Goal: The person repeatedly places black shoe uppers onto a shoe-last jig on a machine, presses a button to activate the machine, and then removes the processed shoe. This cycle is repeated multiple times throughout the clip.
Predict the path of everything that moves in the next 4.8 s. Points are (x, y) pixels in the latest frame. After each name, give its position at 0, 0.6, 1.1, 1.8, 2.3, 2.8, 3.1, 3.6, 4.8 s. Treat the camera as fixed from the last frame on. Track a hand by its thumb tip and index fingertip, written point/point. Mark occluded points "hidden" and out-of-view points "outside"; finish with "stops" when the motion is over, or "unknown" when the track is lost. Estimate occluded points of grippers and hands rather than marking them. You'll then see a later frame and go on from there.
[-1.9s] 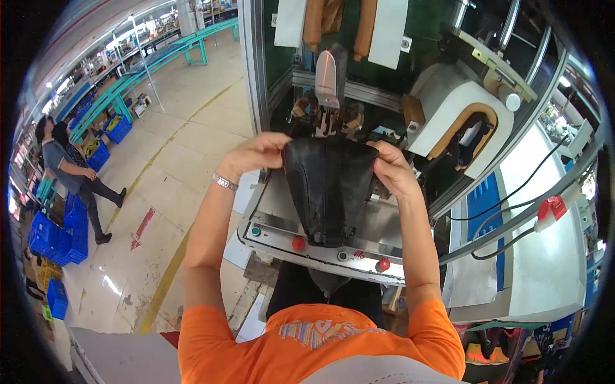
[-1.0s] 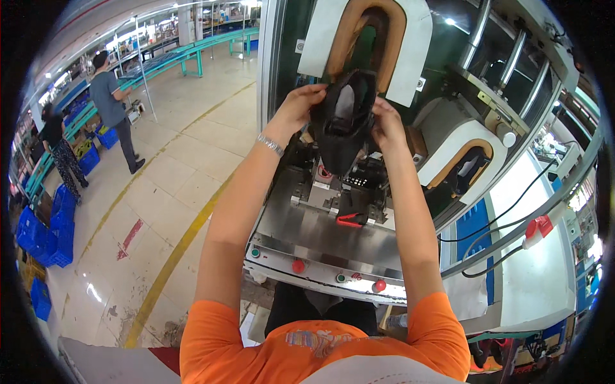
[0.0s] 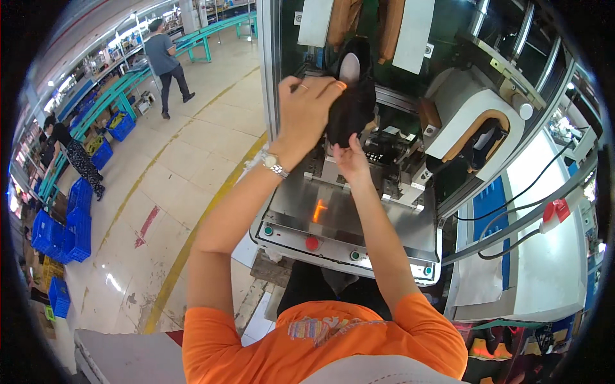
black shoe upper: (352, 101) (354, 91) (352, 85) (355, 82) (367, 94) stops
black shoe upper: (482, 144) (482, 144) (482, 144) (482, 144) (482, 144) (482, 144) (482, 144) (482, 144) (472, 255)
left hand: (331, 97)/(342, 86) (337, 118)/(349, 105) (331, 123)/(343, 107) (337, 125)/(347, 110) (256, 239)/(246, 231) (251, 226)/(251, 229) (257, 223)/(254, 227) (252, 224)/(243, 222) (453, 289)/(456, 278)
right hand: (355, 133)/(349, 134) (354, 127)/(348, 129) (357, 129)/(350, 133) (354, 132)/(348, 134) (410, 220)/(403, 230) (426, 258)/(422, 260) (431, 272)/(428, 272) (460, 318)/(456, 317) (491, 289)/(517, 259)

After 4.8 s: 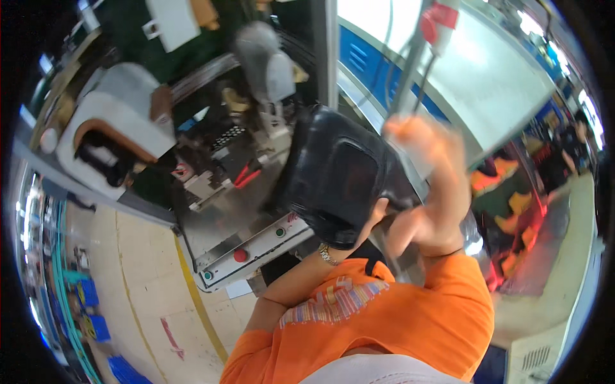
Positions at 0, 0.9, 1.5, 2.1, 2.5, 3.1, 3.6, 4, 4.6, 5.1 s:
black shoe upper: (336, 178) (529, 194) (518, 192) stops
black shoe upper: (495, 240) (495, 240) (489, 232) (520, 191) (387, 167) (276, 82) (280, 66) (269, 65) (277, 72) (276, 64)
left hand: (378, 203)/(375, 184) (344, 222)/(347, 218) (325, 232)/(332, 230) (375, 211)/(384, 208) (345, 155)/(359, 148) (235, 75)/(242, 76) (318, 152)/(306, 110) (320, 148)/(314, 107) (307, 158)/(312, 118) (324, 164)/(320, 127)
right hand: (384, 217)/(400, 141) (528, 191)/(533, 202) (486, 245)/(480, 245) (515, 208)/(516, 196) (423, 149)/(409, 137) (309, 57)/(302, 57) (300, 120)/(284, 119) (297, 116)/(285, 120) (288, 116)/(280, 118) (301, 111)/(293, 111)

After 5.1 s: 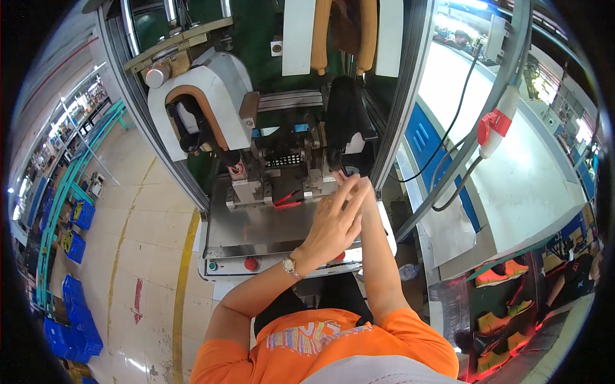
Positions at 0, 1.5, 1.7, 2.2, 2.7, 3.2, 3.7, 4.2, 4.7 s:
black shoe upper: (194, 127) (194, 127) (194, 127) (194, 127) (194, 127) (195, 133) (385, 264) (505, 287) (496, 285)
left hand: (356, 217)/(364, 186) (346, 199)/(361, 170) (345, 199)/(361, 170) (299, 210)/(307, 194) (173, 146)/(164, 133) (175, 90)/(172, 86) (460, 222)/(467, 209) (431, 229)/(442, 218) (334, 253)/(338, 248)
right hand: (351, 167)/(345, 165) (338, 169)/(331, 167) (338, 170)/(331, 168) (374, 223)/(386, 214) (383, 246)/(396, 230) (363, 230)/(362, 219) (386, 274)/(402, 244) (522, 293)/(516, 301) (485, 332)/(485, 333)

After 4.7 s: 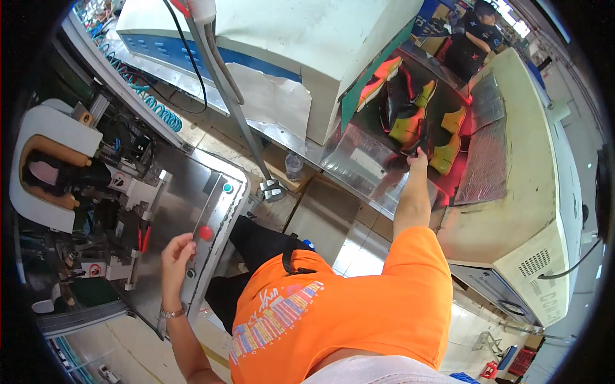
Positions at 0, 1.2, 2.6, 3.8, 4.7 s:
black shoe upper: (418, 142) (89, 375) (57, 310) hidden hidden
left hand: (193, 245)/(193, 237) (124, 307)/(107, 284) (50, 288)/(50, 281) (80, 316)/(64, 305) (81, 310)/(61, 302)
right hand: (420, 144)/(421, 144) (117, 253)/(109, 253) (40, 244)/(40, 239) (96, 253)/(96, 254) (97, 258)/(97, 259)

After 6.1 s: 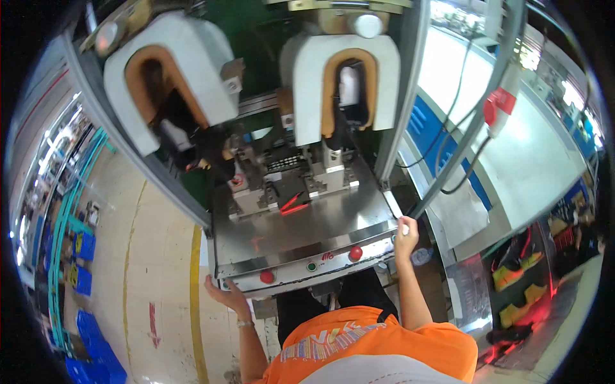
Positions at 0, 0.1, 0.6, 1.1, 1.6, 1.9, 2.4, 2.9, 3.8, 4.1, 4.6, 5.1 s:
black shoe upper: (348, 98) (348, 98) (348, 98) (348, 98) (367, 125) (361, 123) (403, 245) (407, 273) (524, 279) stops
black shoe upper: (509, 335) (509, 335) (509, 335) (509, 335) (509, 335) (509, 335) (509, 335) (509, 335) (509, 335) (509, 335) (505, 332) (520, 316)
left hand: (229, 278)/(214, 275) (257, 262)/(246, 253) (315, 246)/(319, 222) (277, 227)/(278, 216) (327, 237)/(327, 228) (356, 236)/(351, 218) (406, 257)/(380, 226) (420, 257)/(423, 253) (366, 278)/(368, 274) (308, 266)/(316, 271) (266, 269)/(270, 271) (289, 275)/(297, 278)
right hand: (398, 222)/(398, 220) (370, 233)/(368, 224) (324, 252)/(317, 219) (393, 210)/(403, 191) (401, 123)/(399, 110) (405, 141)/(405, 128) (437, 247)/(442, 233) (434, 304)/(443, 285) (466, 294)/(468, 292) (491, 321)/(495, 320) (515, 331)/(525, 331) (523, 324)/(524, 324)

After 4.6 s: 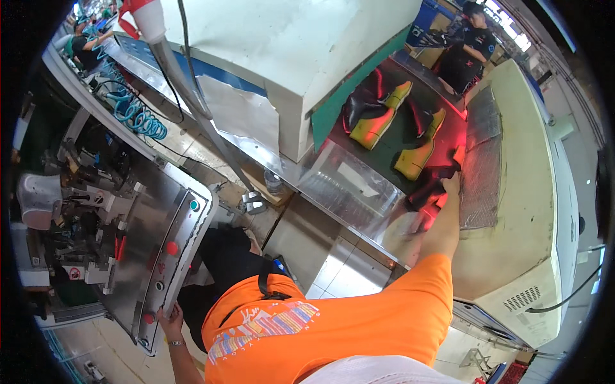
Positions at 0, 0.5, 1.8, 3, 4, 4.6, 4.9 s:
black shoe upper: (430, 187) (418, 185) (80, 313) (53, 204) (48, 187) (52, 184) (50, 180)
left hand: (158, 304)/(164, 302) (165, 300)/(175, 295) (119, 265)/(127, 249) (75, 221)/(77, 213) (95, 237)/(71, 214) (102, 245)/(76, 217) (98, 240)/(76, 217)
right hand: (444, 177)/(457, 171) (437, 183)/(440, 182) (125, 208)/(119, 191) (98, 195)/(92, 198) (110, 175)/(106, 182) (111, 173)/(106, 179) (108, 171)/(102, 176)

